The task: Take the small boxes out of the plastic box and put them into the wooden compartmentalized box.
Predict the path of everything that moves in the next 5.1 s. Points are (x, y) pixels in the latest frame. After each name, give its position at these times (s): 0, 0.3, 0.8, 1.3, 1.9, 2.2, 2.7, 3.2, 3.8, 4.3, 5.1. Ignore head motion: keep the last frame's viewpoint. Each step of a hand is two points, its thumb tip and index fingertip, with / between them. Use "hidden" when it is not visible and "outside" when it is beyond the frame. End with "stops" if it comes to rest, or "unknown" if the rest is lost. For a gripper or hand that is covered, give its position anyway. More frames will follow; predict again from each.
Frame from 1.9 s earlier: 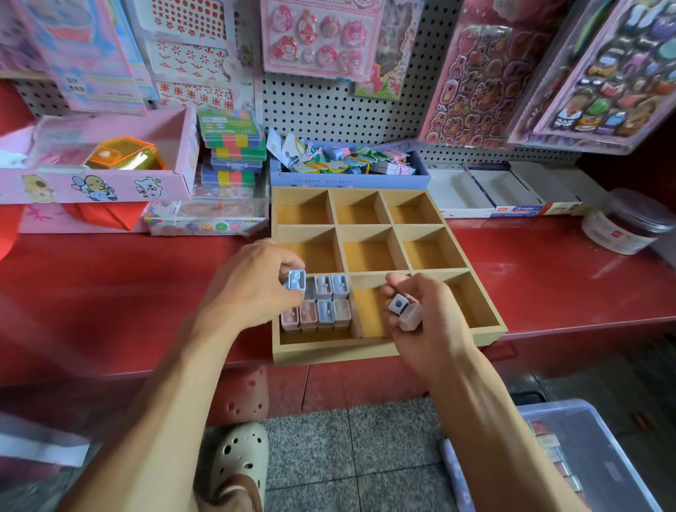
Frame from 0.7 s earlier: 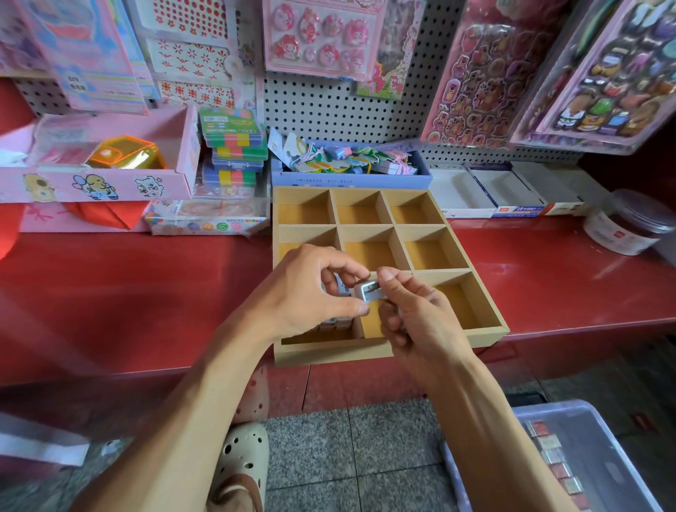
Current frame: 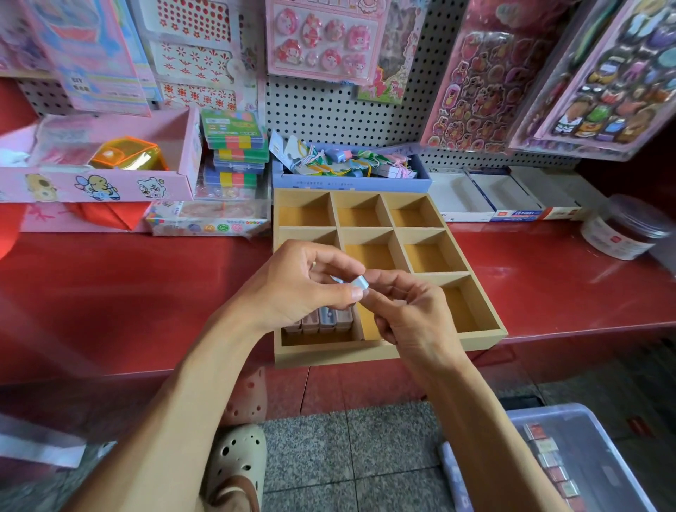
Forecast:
light blue pencil sharpener: (359, 284) (294, 272) (291, 285) hidden hidden hidden hidden (291, 290) stops
off-white pencil sharpener: hidden (402, 312) (388, 294) (379, 295) (346, 295) (344, 302) stops
handful of small pencil sharpeners: hidden hidden hidden hidden hidden hidden hidden hidden hidden (549, 508) (487, 488)
left hand: (357, 296)/(362, 276) (300, 291)/(307, 262) (296, 300)/(302, 271) (343, 298)/(344, 259) (354, 307)/(355, 290) (355, 312)/(355, 284) (359, 309)/(356, 281) (419, 375)/(426, 363) outside (552, 485)/(532, 463) (520, 463)/(514, 438)
right hand: (357, 289)/(358, 282) (393, 301)/(379, 287) (377, 298)/(387, 292) (368, 297)/(378, 294) (399, 294)/(392, 295) (477, 303)/(471, 293) (492, 323)/(486, 310) (598, 417)/(592, 398) outside outside (476, 508)/(465, 482)

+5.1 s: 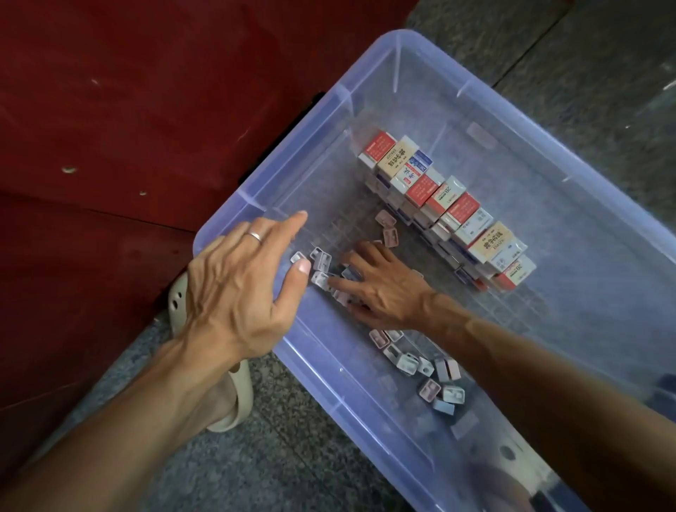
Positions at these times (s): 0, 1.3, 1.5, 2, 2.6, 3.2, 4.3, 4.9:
handful of small pencil sharpeners: (340, 281) (373, 257) (379, 261) (397, 278) hidden hidden hidden hidden
white pencil sharpener: hidden (382, 268) (385, 275) (407, 288) hidden hidden hidden hidden
left hand: (302, 255)/(301, 210) (304, 258)/(301, 211) (304, 257)/(301, 211) (248, 251)/(248, 210) unknown
right hand: (349, 304)/(333, 279) (379, 226)/(360, 234) (393, 230)/(364, 229) (409, 194)/(376, 210) unknown

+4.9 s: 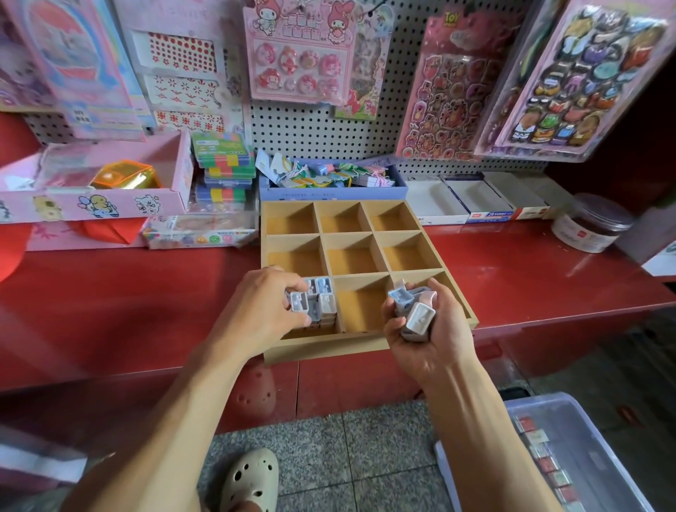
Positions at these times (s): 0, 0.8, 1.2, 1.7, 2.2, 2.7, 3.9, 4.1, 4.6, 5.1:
handful of small pencil sharpeners: (413, 310) (395, 300) (369, 294) (375, 294) (377, 298) (354, 296) (360, 282) (355, 266) (358, 248) (380, 254)
white pencil sharpener: (419, 319) (399, 311) (367, 305) (283, 300) (296, 305) hidden (296, 307) stops
light blue pencil sharpener: (400, 297) (382, 290) (375, 288) (366, 285) (366, 289) (340, 288) (279, 312) stops
white pencil sharpener: hidden hidden hidden hidden hidden hidden (351, 264) (337, 246) (310, 219) (307, 262)
light blue pencil sharpener: hidden hidden hidden hidden hidden hidden hidden hidden (351, 238) (371, 244)
pink pencil sharpener: hidden hidden hidden hidden hidden hidden hidden hidden (361, 246) (382, 251)
left hand: (311, 319)/(310, 286) (352, 311)/(350, 276) (359, 317)/(375, 292) (288, 314)/(288, 289) (311, 314)/(302, 300) (349, 296)/(338, 286) (318, 261)/(315, 255) (339, 250)/(344, 241) (302, 225)/(316, 211) (307, 257)/(317, 253)
right hand: (416, 279)/(400, 286) (402, 272)/(382, 280) (372, 259)/(349, 271) (384, 263)/(361, 273) (385, 266)/(367, 276) (361, 260)/(334, 271) (362, 248)/(345, 263) (345, 231)/(333, 246) (349, 222)/(343, 231) (371, 227)/(366, 237)

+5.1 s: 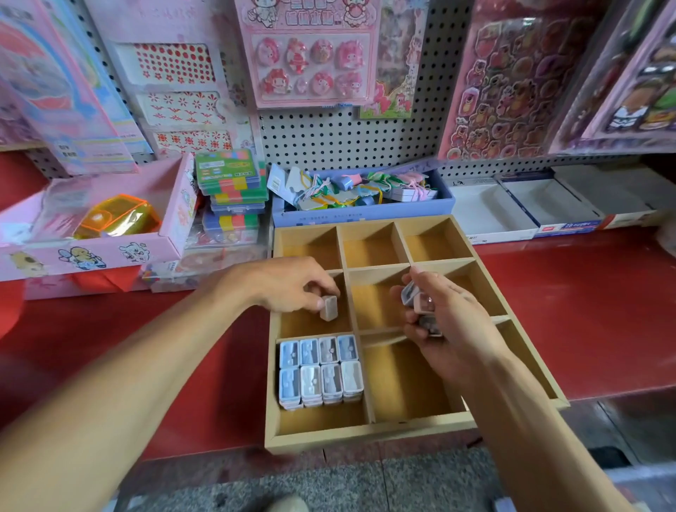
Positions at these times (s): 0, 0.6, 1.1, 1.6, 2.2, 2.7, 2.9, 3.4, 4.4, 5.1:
handful of small pencil sharpeners: (421, 306) (429, 308) (399, 312) (397, 312) (408, 315) (412, 316) (409, 315) (396, 314) (359, 313) (395, 312)
white pencil sharpener: (328, 307) (333, 301) hidden hidden (334, 293) stops
light blue pencil sharpener: (409, 292) (416, 294) (384, 297) (331, 285) (298, 305) (314, 296) (320, 294) hidden hidden (320, 294)
pink pencil sharpener: (424, 302) (431, 304) (402, 308) (389, 303) (400, 306) (406, 306) (403, 305) (389, 295) (327, 275) (297, 301)
left hand: (327, 302)/(341, 294) (336, 304)/(339, 289) (360, 277)/(354, 271) (337, 300)/(326, 287) (298, 306)/(290, 289) (320, 298)/(317, 277) (322, 297)/(325, 274) (388, 303)/(385, 295) (341, 298)/(341, 270) (304, 311)/(304, 277)
right hand: (408, 269)/(401, 283) (414, 272)/(405, 284) (381, 273)/(373, 287) (376, 273)/(373, 284) (387, 273)/(385, 288) (396, 275)/(391, 289) (395, 275)/(389, 290) (385, 271)/(379, 292) (327, 272)/(348, 307) (380, 296)/(361, 295)

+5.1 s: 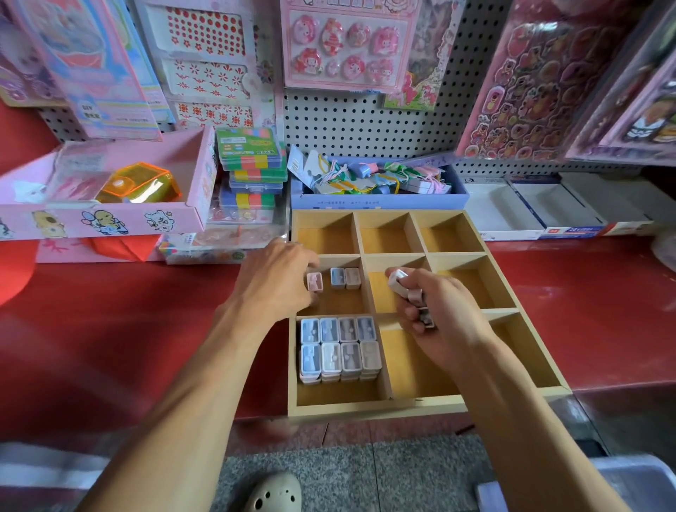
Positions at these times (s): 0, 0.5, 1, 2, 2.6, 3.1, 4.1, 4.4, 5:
handful of small pencil sharpeners: (414, 298) (413, 303) (418, 299) (427, 290) hidden hidden hidden hidden hidden
white pencil sharpener: (399, 282) (393, 284) (379, 268) (304, 267) (307, 280) hidden hidden hidden hidden
pink pencil sharpener: hidden hidden hidden (421, 278) (403, 279) (389, 279) (345, 279) (341, 287) (356, 294)
bluish-white pencil sharpener: hidden hidden hidden (434, 303) hidden hidden (435, 302) (424, 295) (409, 291)
left hand: (321, 292)/(322, 259) (334, 276)/(331, 257) (388, 284)/(381, 266) (323, 281)/(314, 249) (302, 292)/(309, 270) (371, 286)/(366, 267) (365, 304)/(350, 277) (353, 301)/(350, 280) (348, 296)/(358, 286)
right hand: (401, 281)/(381, 279) (394, 282)/(384, 281) (389, 261)/(376, 275) (423, 268)/(393, 259) (404, 270)/(398, 278) (393, 274)/(389, 280) (438, 290)/(407, 268) (426, 298)/(412, 274) (407, 286)/(408, 280)

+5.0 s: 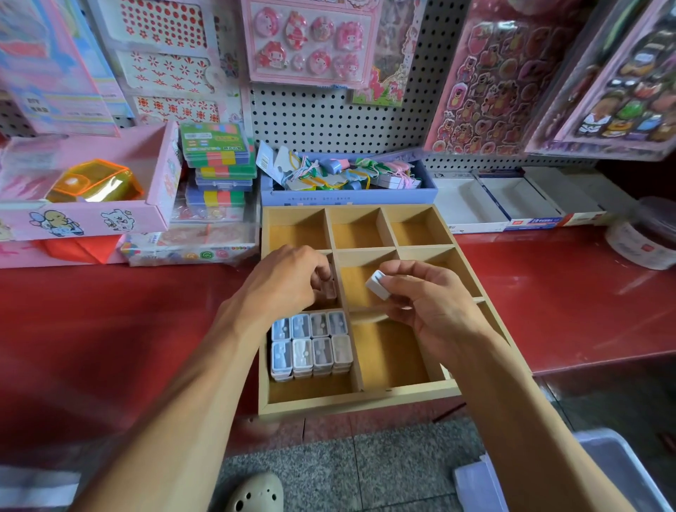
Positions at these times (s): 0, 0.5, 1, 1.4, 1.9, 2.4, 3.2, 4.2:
bluish-white pencil sharpener: (378, 284) (375, 262) (362, 279) (303, 278) (310, 289) hidden hidden hidden
left hand: (321, 292)/(331, 281) (378, 283)/(362, 265) (369, 294)/(370, 274) (313, 290)/(309, 266) (321, 293)/(318, 267) (338, 278)/(328, 262) outside (567, 501)/(546, 484)
right hand: (377, 279)/(377, 274) (377, 272)/(369, 266) (362, 262)/(363, 278) (403, 267)/(394, 273) (453, 272)/(443, 270) (487, 292)/(473, 287) outside outside

